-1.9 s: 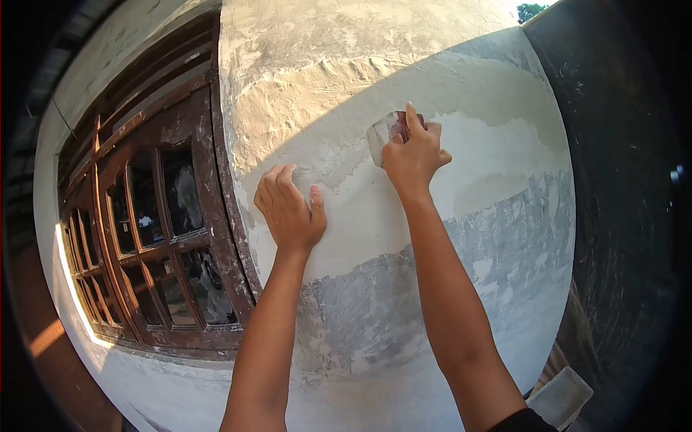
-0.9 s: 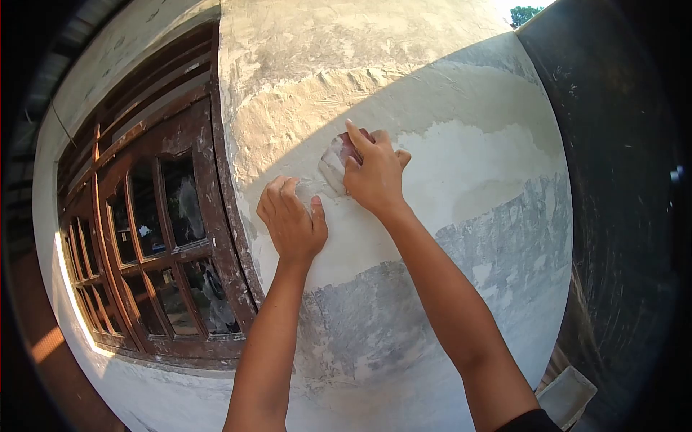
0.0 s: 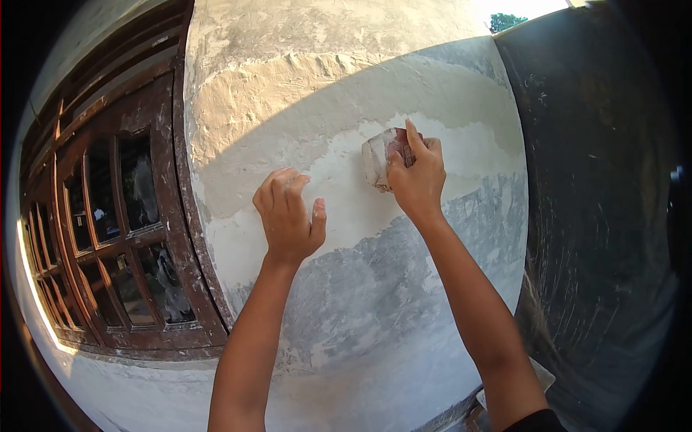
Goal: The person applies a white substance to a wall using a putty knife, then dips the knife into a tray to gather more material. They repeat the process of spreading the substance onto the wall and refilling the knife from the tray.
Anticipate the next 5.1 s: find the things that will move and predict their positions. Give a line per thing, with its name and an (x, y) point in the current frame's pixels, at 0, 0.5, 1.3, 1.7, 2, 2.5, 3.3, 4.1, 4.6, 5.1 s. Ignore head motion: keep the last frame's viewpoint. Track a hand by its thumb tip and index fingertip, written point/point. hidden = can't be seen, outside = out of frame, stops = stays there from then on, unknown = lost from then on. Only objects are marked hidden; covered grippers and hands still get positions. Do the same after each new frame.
red plastic putty knife: (386, 154) (465, 213) (498, 309) (504, 353) (514, 382) (526, 395) (500, 379) (500, 383) (511, 388) (512, 391)
left hand: (318, 200)/(306, 174) (443, 257)/(440, 240) (483, 333)/(482, 322) (492, 365)/(492, 359) (500, 395)/(498, 388) (496, 411)/(480, 415) (494, 410)/(485, 414) stops
right hand: (397, 157)/(408, 125) (473, 211)/(478, 188) (501, 309)/(504, 292) (508, 352)/(510, 338) (517, 379)/(516, 369) (531, 393)/(529, 384) (504, 379)/(497, 374) (504, 382)/(498, 378) (515, 387)/(511, 379) (515, 392)/(511, 384)

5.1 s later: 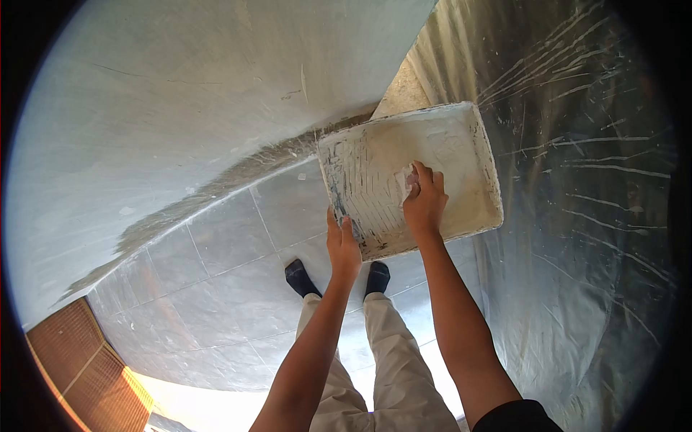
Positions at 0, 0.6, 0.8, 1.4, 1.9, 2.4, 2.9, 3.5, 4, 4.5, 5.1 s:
red plastic putty knife: (409, 183) (363, 193) (408, 189) (405, 174) (387, 167) (378, 178) (414, 24) hidden hidden hidden hidden
left hand: (345, 218)/(336, 204) (338, 217)/(333, 205) (338, 220)/(333, 208) (339, 219)/(335, 205) (338, 218)/(335, 205) (324, 218)/(312, 202) (132, 208)/(115, 101) unknown
right hand: (414, 188)/(414, 163) (375, 198)/(373, 173) (415, 196)/(416, 170) (412, 181)/(411, 155) (397, 173)/(391, 148) (384, 178)/(391, 148) (476, 42)/(456, 1) unknown

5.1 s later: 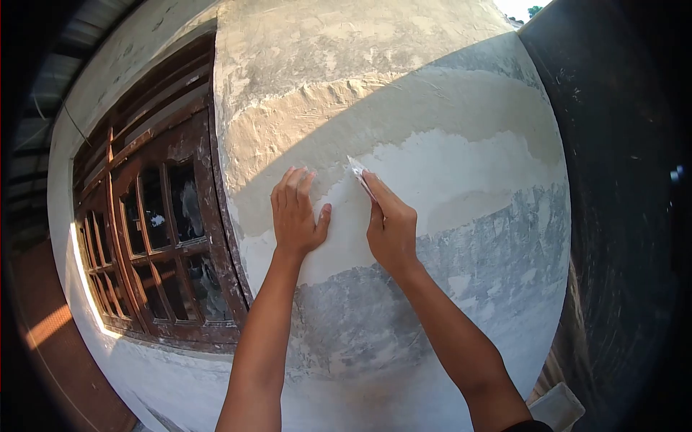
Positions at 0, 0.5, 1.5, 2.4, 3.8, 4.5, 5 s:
red plastic putty knife: (361, 177) (345, 194) (401, 135) (369, 148) (384, 147) (361, 164) (328, 213)
left hand: (325, 203)/(311, 172) (314, 206)/(293, 179) (322, 208)/(306, 183) (316, 206)/(300, 183) (318, 207)/(305, 186) (310, 207)/(295, 186) (284, 204)/(266, 189)
right hand: (375, 201)/(368, 173) (342, 220)/(334, 195) (403, 139)/(411, 111) (374, 150)/(381, 123) (384, 148)/(404, 123) (365, 166)/(387, 133) (324, 235)/(311, 217)

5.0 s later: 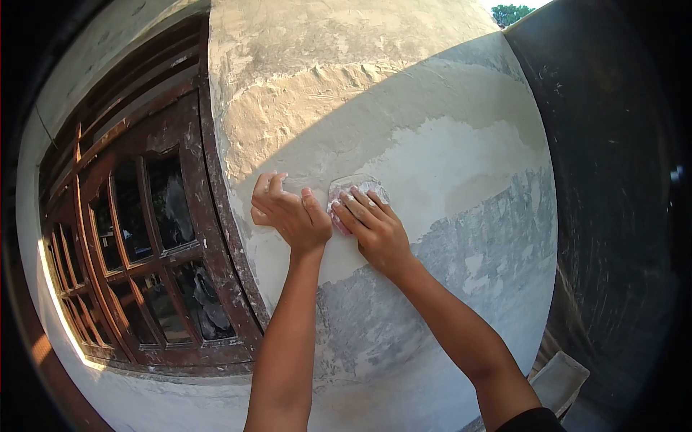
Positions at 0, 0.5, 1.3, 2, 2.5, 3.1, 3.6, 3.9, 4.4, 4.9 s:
red plastic putty knife: (356, 199) (364, 190) (467, 210) (566, 241) (561, 280) (553, 340) (552, 383) (553, 394) (552, 389) (536, 379)
left hand: (308, 190)/(287, 173) (308, 192)/(284, 173) (375, 209)/(371, 185) (549, 246)/(551, 230) (548, 285)/(547, 272) (540, 343)/(535, 332) (534, 393)/(526, 386) (531, 406)/(519, 404) (525, 407)/(514, 418) (526, 405)/(514, 417)
right hand: (351, 224)/(337, 204) (365, 216)/(349, 195) (471, 213)/(470, 191) (568, 238)/(564, 229) (564, 279)/(562, 271) (556, 339)/(554, 333) (556, 383)/(552, 378) (556, 391)/(553, 389) (555, 388)/(554, 383) (541, 376)/(538, 371)

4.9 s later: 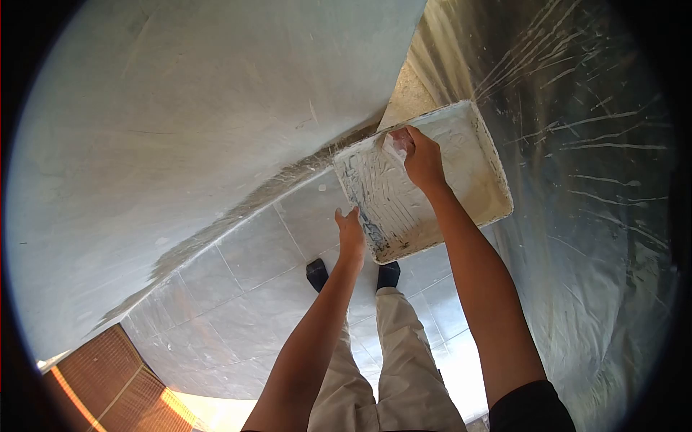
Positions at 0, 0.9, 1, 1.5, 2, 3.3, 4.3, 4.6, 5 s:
red plastic putty knife: (397, 146) (424, 165) (425, 165) (420, 172) (420, 179) (430, 159) hidden hidden hidden
left hand: (356, 207)/(338, 211) (352, 206)/(343, 208) (353, 206)/(345, 207) (351, 207)/(346, 206) (358, 209)/(348, 206) (326, 179)/(305, 150) unknown
right hand: (410, 145)/(406, 126) (432, 166)/(435, 147) (435, 166)/(438, 147) (425, 174)/(428, 158) (425, 183)/(431, 169) (454, 163)/(452, 141) unknown

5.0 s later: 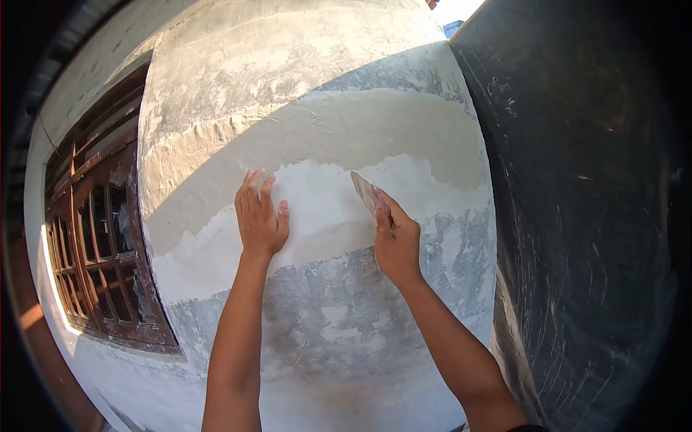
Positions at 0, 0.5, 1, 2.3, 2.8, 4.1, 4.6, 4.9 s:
red plastic putty knife: (369, 197) (329, 174) (319, 203) (333, 153) (350, 138) (336, 165) (341, 153) (346, 155)
left hand: (280, 203)/(273, 177) (251, 193)/(240, 171) (252, 194)/(240, 174) (289, 190)/(277, 168) stops
right hand: (379, 213)/(377, 193) (335, 200)/(328, 172) (317, 222)/(312, 197) (337, 149)/(345, 117) (353, 132)/(373, 108) (345, 159)/(341, 140) (351, 146)/(351, 127) (352, 147)/(354, 127)

